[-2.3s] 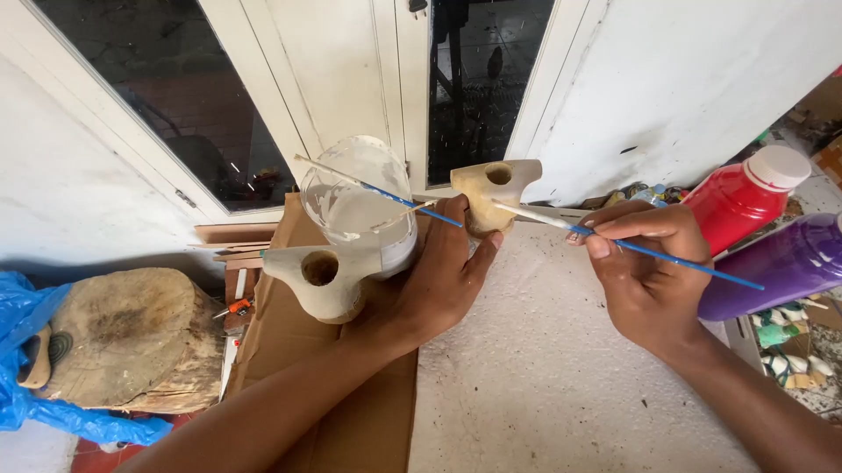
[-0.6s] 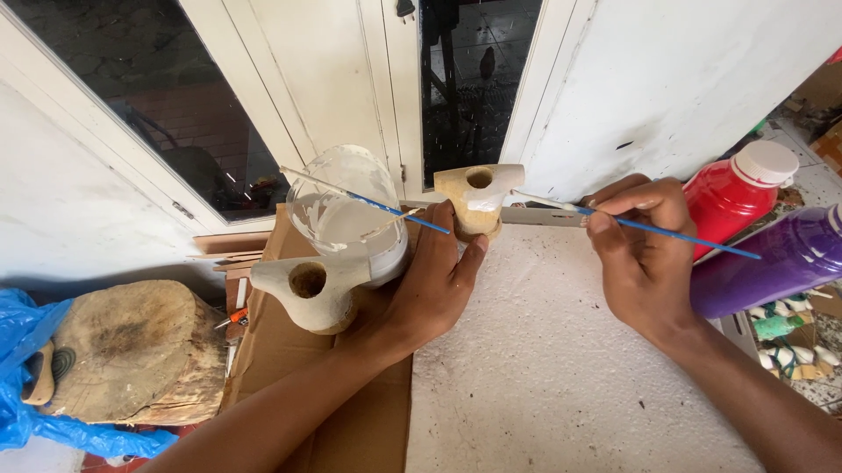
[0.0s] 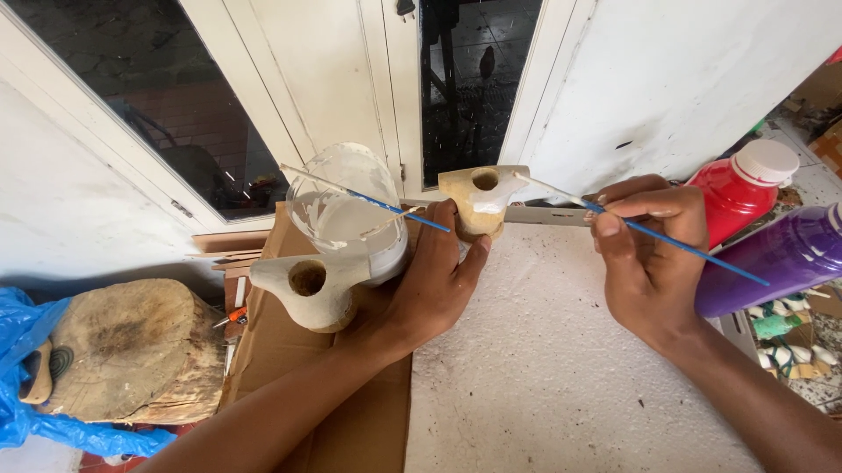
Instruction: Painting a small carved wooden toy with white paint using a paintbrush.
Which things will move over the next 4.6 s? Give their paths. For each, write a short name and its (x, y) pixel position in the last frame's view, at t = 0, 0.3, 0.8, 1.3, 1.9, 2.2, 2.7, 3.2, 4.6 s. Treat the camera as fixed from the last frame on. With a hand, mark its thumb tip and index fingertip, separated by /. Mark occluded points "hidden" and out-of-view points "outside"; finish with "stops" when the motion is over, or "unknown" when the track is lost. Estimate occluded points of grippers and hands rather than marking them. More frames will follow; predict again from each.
blue-handled paintbrush: (637, 226) (650, 219) (656, 218) (662, 229) (649, 237) (621, 246) (637, 233) (627, 241) (654, 242)
right hand: (608, 219)/(627, 208) (617, 206)/(633, 202) (618, 205)/(634, 200) (623, 215)/(637, 207) (612, 222)/(623, 220) (587, 241)/(596, 233) (603, 222)/(611, 219) (591, 236)/(605, 228) (618, 219)/(603, 222)

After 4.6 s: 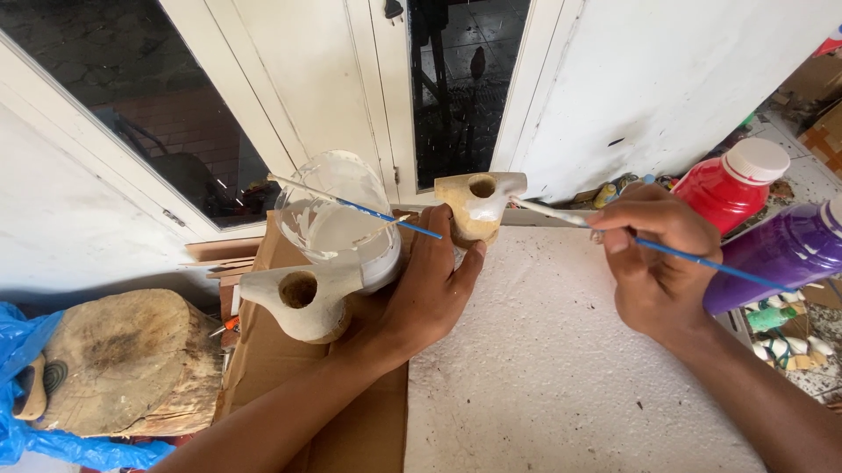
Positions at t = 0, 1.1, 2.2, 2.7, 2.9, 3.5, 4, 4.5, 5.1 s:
blue-handled paintbrush: (647, 244) (629, 241) (619, 257) (631, 248) (607, 255) (624, 239) (636, 223) (638, 216) (648, 224)
right hand: (611, 221)/(596, 225) (590, 218)/(573, 219) (587, 234)/(568, 236) (597, 225)/(578, 225) (570, 237)/(555, 234) (588, 218)/(569, 218) (600, 205)/(581, 193) (603, 197)/(587, 190) (615, 207)/(599, 198)

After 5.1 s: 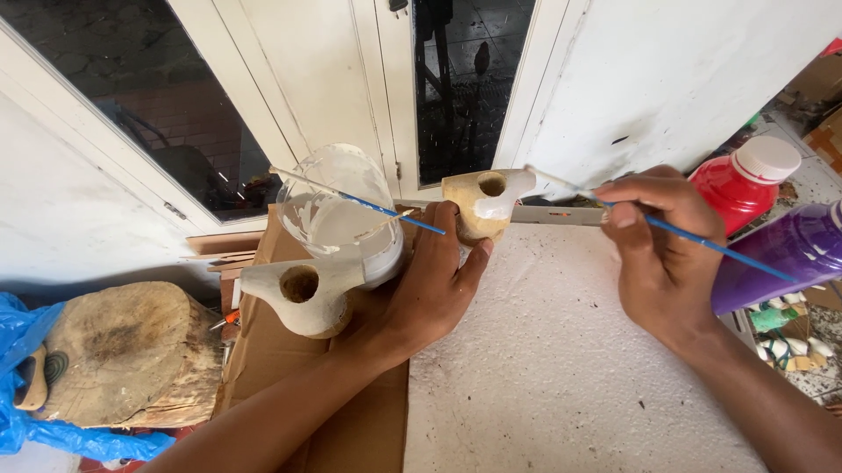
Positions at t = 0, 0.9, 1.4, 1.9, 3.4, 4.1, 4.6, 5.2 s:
blue-handled paintbrush: (655, 222) (617, 260) (625, 250) (630, 241) (650, 241) (638, 241) (636, 237) (617, 268)
right hand: (622, 205)/(605, 196) (579, 236)/(557, 235) (586, 232)/(571, 227) (589, 219)/(570, 220) (613, 215)/(591, 211) (598, 213)/(576, 215) (595, 214)/(576, 213) (579, 249)/(563, 243)

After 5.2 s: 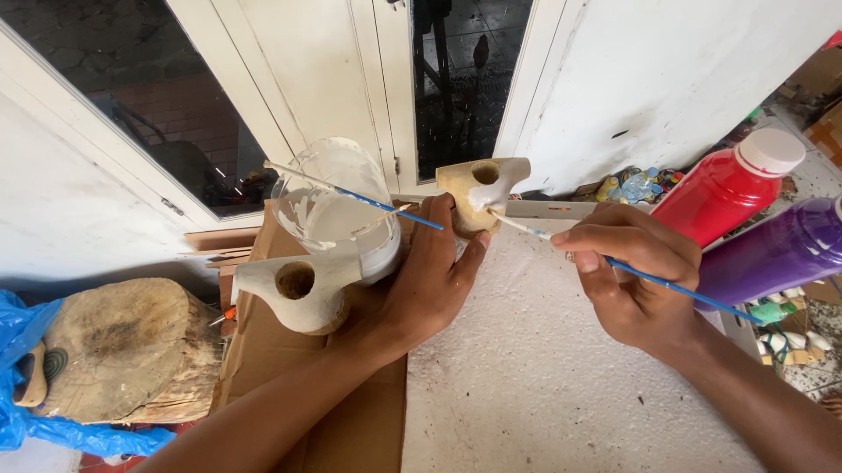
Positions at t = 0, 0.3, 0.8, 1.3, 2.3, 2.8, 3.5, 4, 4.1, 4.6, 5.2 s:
blue-handled paintbrush: (618, 264) (631, 240) (626, 256) (625, 265) (563, 240) (554, 242) (599, 217) (606, 205) (608, 205) (595, 204) (637, 198)
right hand: (579, 245)/(564, 239) (595, 215)/(571, 212) (588, 229)/(568, 229) (586, 241)/(566, 238) (543, 235)/(547, 226) (546, 234)/(529, 235) (579, 208)/(572, 198) (576, 199)/(566, 192) (578, 198)/(567, 192) (565, 197)/(550, 194) (600, 186)/(579, 190)

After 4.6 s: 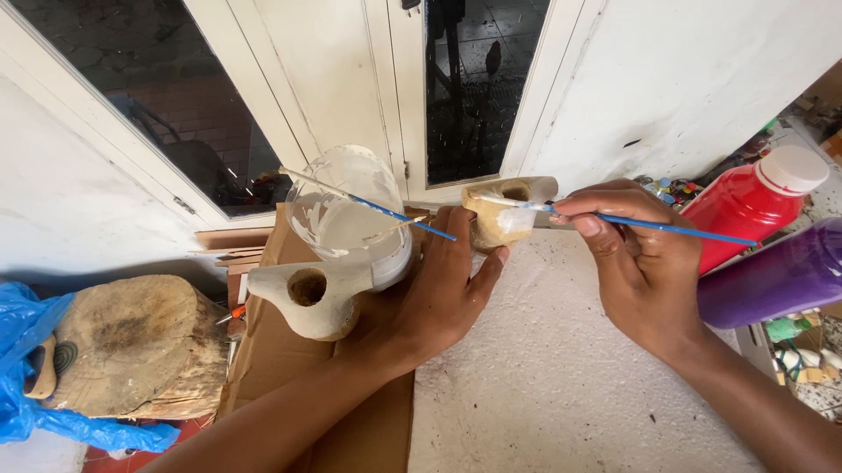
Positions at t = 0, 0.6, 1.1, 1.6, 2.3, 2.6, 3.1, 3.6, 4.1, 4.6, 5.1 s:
blue-handled paintbrush: (610, 218) (655, 214) (642, 231) (651, 240) (625, 251) (573, 254) (548, 254) (531, 259) (532, 256) (530, 253) (537, 256)
right hand: (580, 210)/(564, 206) (616, 201)/(595, 203) (609, 220)/(586, 215) (615, 224)/(596, 220) (596, 238)/(573, 233) (557, 246)/(537, 234) (549, 248)/(512, 242) (543, 254)/(496, 257) (534, 258)/(513, 257) (541, 258)/(521, 260) (541, 274)/(520, 263)

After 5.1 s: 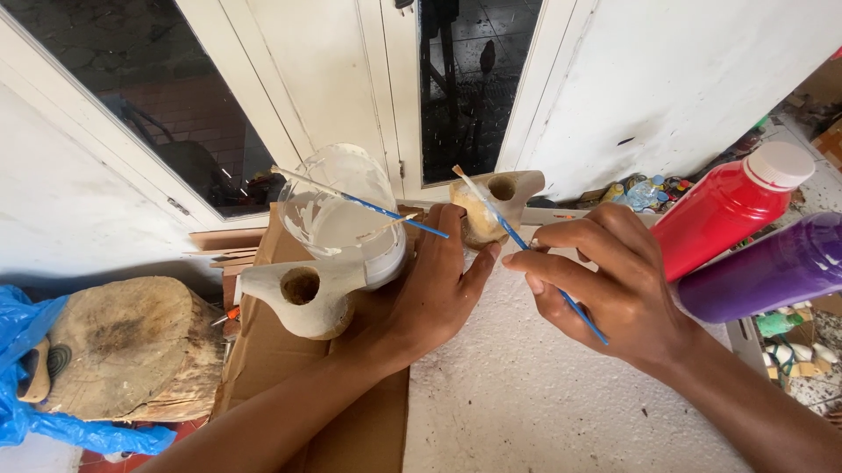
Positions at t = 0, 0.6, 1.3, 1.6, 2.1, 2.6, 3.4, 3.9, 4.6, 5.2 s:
blue-handled paintbrush: (530, 254) (530, 249) (542, 246) (542, 243) (540, 236) (534, 237) (591, 228) (617, 216) (613, 194) (619, 199)
right hand: (534, 271)/(513, 260) (536, 259)/(519, 244) (555, 252)/(518, 241) (555, 255)/(525, 235) (550, 244)/(534, 229) (544, 247)/(525, 232) (582, 232)/(571, 216) (591, 214)/(598, 208) (591, 193)/(596, 183) (606, 191)/(583, 193)

